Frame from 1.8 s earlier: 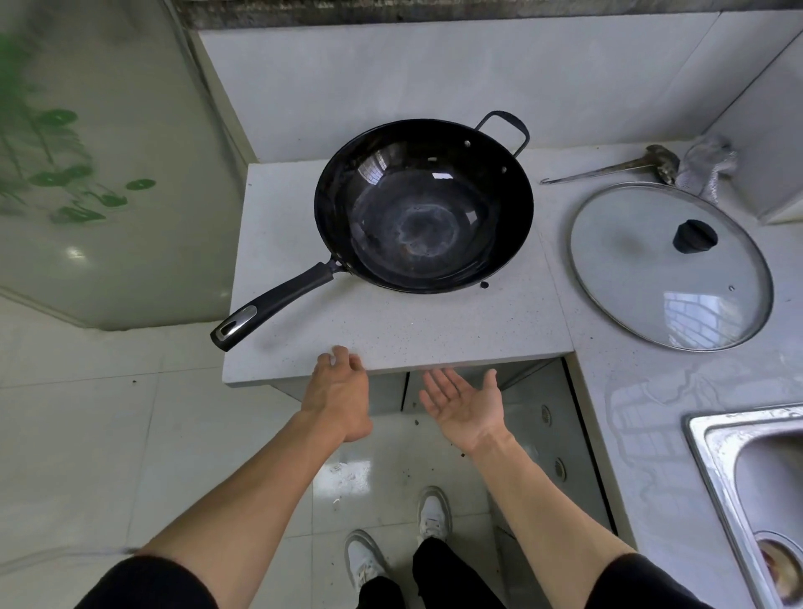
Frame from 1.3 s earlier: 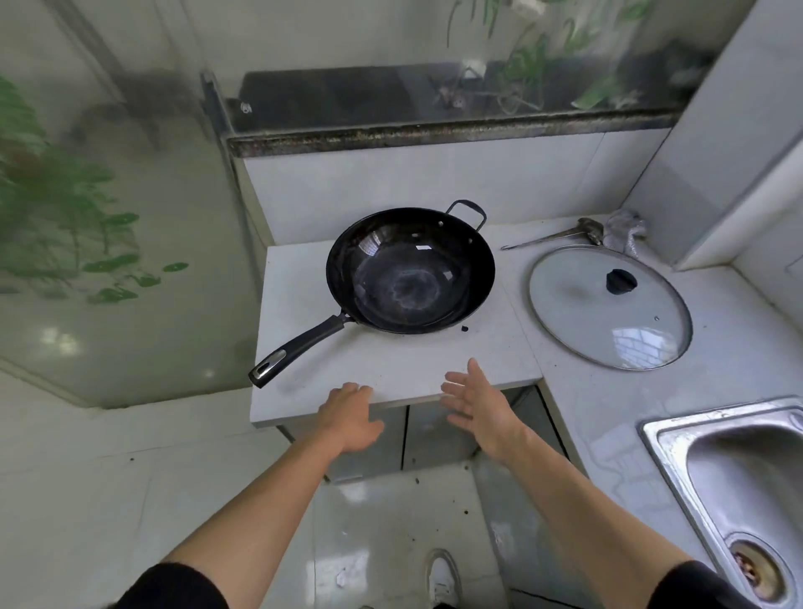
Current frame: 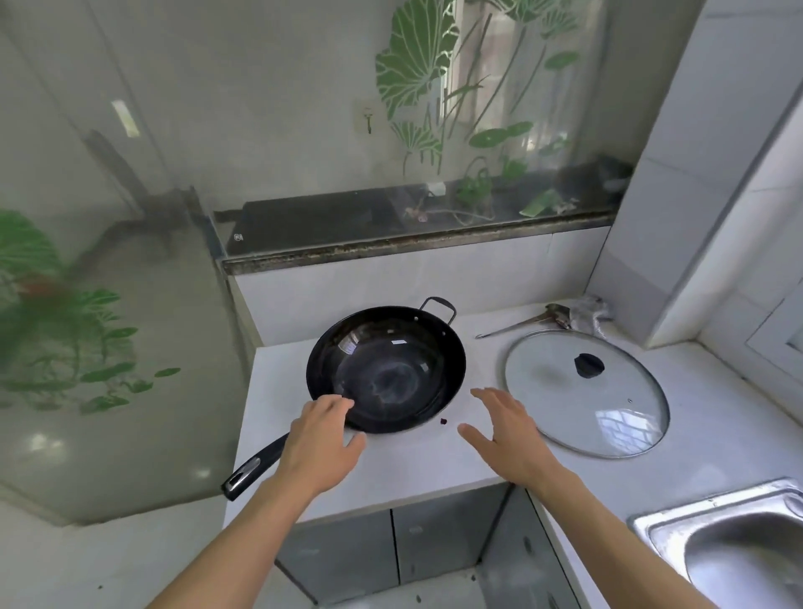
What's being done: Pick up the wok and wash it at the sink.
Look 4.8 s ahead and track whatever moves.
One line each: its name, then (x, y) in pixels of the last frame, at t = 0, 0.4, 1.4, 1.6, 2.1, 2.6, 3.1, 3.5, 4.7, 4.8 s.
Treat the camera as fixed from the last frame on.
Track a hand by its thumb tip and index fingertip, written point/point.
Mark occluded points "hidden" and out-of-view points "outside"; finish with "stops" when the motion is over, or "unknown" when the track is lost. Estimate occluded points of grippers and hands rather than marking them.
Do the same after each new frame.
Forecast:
black wok with long handle: (386, 369) (386, 369) (389, 370) (392, 372) (394, 373) (401, 380) (410, 399) (466, 430) outside outside
left hand: (361, 426)/(351, 395) (330, 400)/(321, 374) (311, 410)/(317, 368) (296, 420)/(313, 377) (287, 436)/(313, 400) (281, 426)/(317, 384) (254, 411)/(308, 385) (313, 383)/(371, 372) (586, 456)/(667, 498) (602, 450)/(681, 491)
right hand: (463, 421)/(474, 387) (446, 380)/(456, 348) (427, 330)/(414, 304) (431, 320)/(414, 301) (434, 325)/(424, 310) (447, 332)/(440, 314) (497, 359)/(493, 340) (589, 425)/(601, 393) outside outside

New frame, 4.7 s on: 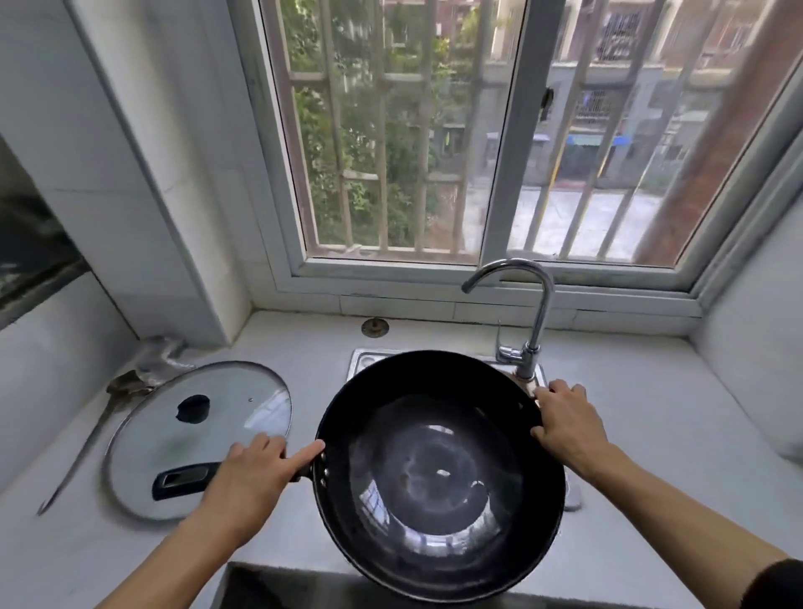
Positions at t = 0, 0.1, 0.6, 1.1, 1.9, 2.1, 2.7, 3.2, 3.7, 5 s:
black wok with long handle: (438, 476) (437, 463) (447, 435) (455, 415) stops
left hand: (239, 510)/(308, 462) (246, 486)/(311, 445) (278, 431)/(340, 405) (306, 415)/(358, 393) (317, 407)/(363, 385) (322, 404)/(366, 385) (321, 413)/(365, 387) (322, 415)/(364, 388) (317, 412)/(361, 381) (315, 406)/(357, 376)
right hand: (537, 426)/(537, 400) (538, 421)/(539, 395) (545, 410)/(551, 389) (533, 392)/(537, 377) (525, 400)/(530, 383) (524, 400)/(531, 382) (522, 403)/(529, 383) (521, 402)/(527, 379) (488, 361)/(489, 335) (503, 356)/(491, 345)

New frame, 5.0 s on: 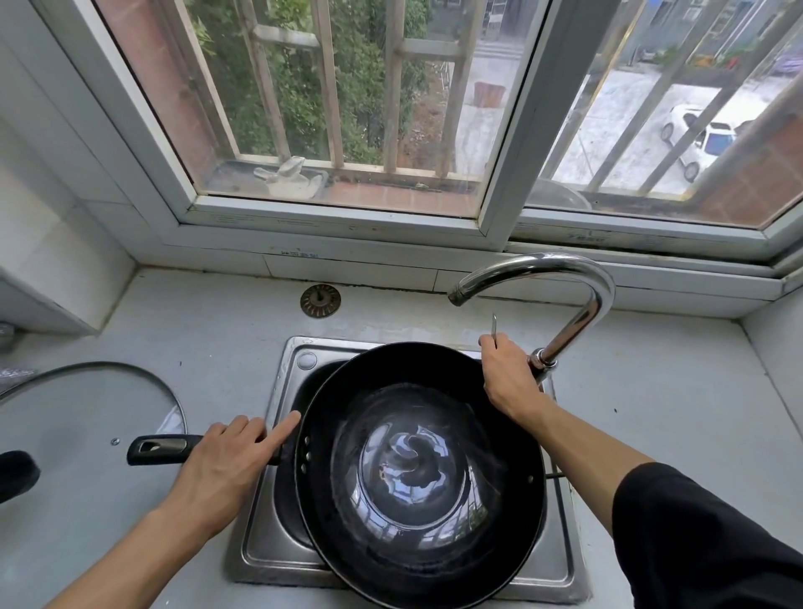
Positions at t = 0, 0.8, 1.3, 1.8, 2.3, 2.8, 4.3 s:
black wok with long handle: (420, 476) (421, 477) (421, 477) (419, 477) (417, 475) (415, 477) (458, 499)
left hand: (201, 482)/(276, 416) (203, 487)/(275, 422) (208, 485)/(277, 425) (212, 486)/(275, 436) (219, 486)/(278, 435) (219, 487)/(279, 434) (278, 435)/(326, 399)
right hand: (501, 368)/(485, 346) (500, 370)/(485, 352) (499, 368)/(484, 349) (517, 435)/(507, 388) (539, 488)/(518, 408) (542, 486)/(511, 413) (665, 574)/(612, 468)

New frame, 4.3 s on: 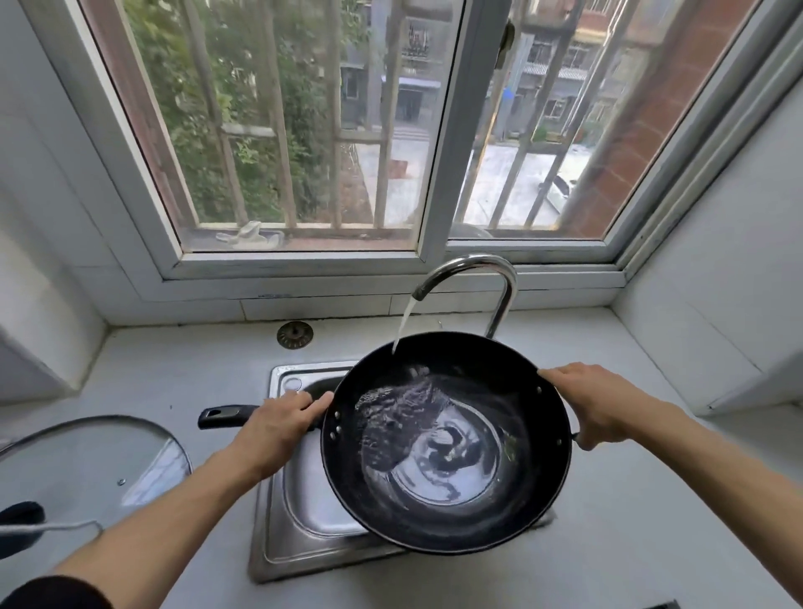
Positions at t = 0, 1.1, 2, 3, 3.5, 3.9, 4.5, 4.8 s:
black wok with long handle: (445, 442) (471, 421) (461, 401) (405, 362) (365, 350) (336, 347) (312, 360) (317, 388)
left hand: (288, 435)/(326, 396) (327, 403)/(361, 368) (329, 381)/(346, 368) (276, 355)/(287, 344) (235, 340)/(242, 331) (193, 336)/(205, 328) (155, 341)/(175, 330) (149, 359)/(181, 351)
right hand: (585, 444)/(541, 391) (604, 445)/(571, 378) (579, 467)/(566, 383) (501, 411)/(505, 351) (455, 394)/(465, 339) (427, 389)/(438, 334) (407, 400)/(413, 341) (417, 421)/(415, 358)

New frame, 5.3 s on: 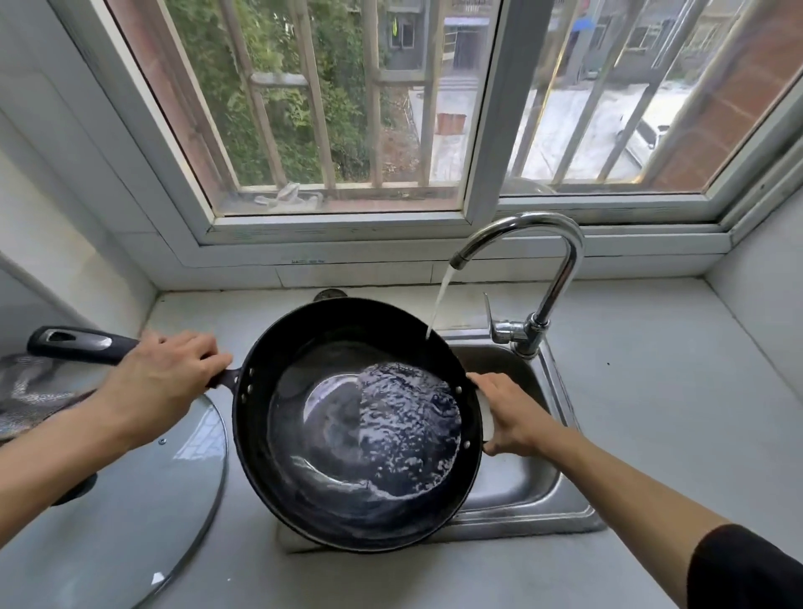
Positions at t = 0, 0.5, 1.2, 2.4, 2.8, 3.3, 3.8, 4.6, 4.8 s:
black wok with long handle: (358, 424) (408, 452) (463, 441) (446, 473) (442, 439) (425, 399) (414, 362) (417, 366) (421, 361)
left hand: (168, 388)/(210, 374) (242, 436)/(260, 415) (310, 419)/(319, 403) (282, 433)/(300, 423) (289, 410)/(299, 397) (292, 381)/(296, 370) (285, 376)/(290, 367) (287, 393)/(288, 379) (287, 395)/(287, 378)
right hand: (477, 450)/(465, 371) (546, 469)/(517, 395) (623, 454)/(584, 392) (612, 475)/(575, 441) (591, 457)/(556, 399) (541, 417)/(526, 355) (523, 377)/(524, 339) (529, 381)/(537, 366) (533, 379)/(539, 362)

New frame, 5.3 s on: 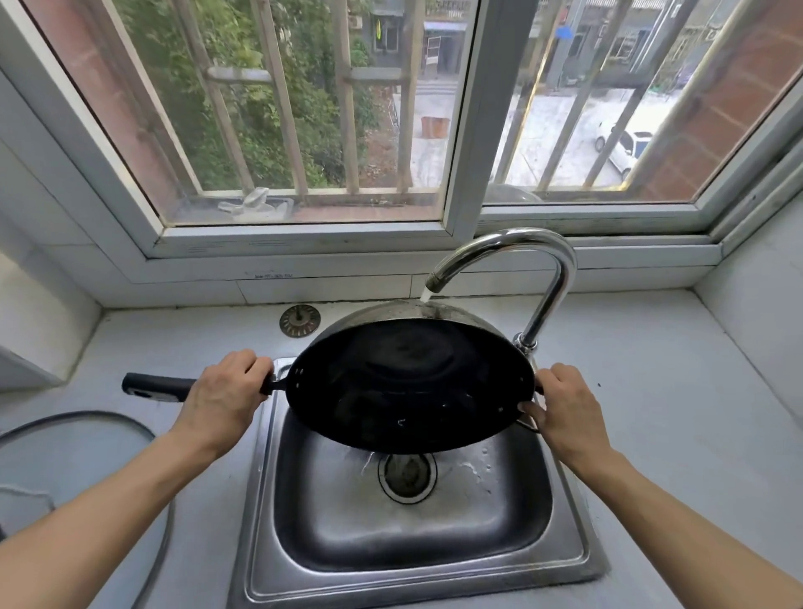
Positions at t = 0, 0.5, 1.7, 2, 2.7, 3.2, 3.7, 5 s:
black wok with long handle: (410, 380) (445, 381) (357, 371) (344, 367) (360, 408) (368, 465) (388, 475) (392, 471)
left hand: (258, 404)/(258, 385) (294, 371)/(301, 351) (203, 415)/(203, 395) (186, 434)/(188, 410) (192, 472)/(201, 445) (183, 488)/(206, 458) (224, 474)/(237, 454) (231, 466)/(235, 451)
right hand: (526, 413)/(538, 398) (553, 428)/(569, 422) (480, 378)/(488, 366) (469, 361)/(476, 350) (494, 371)/(488, 354) (498, 385)/(505, 401) (510, 402)/(526, 424) (542, 486)/(507, 429)

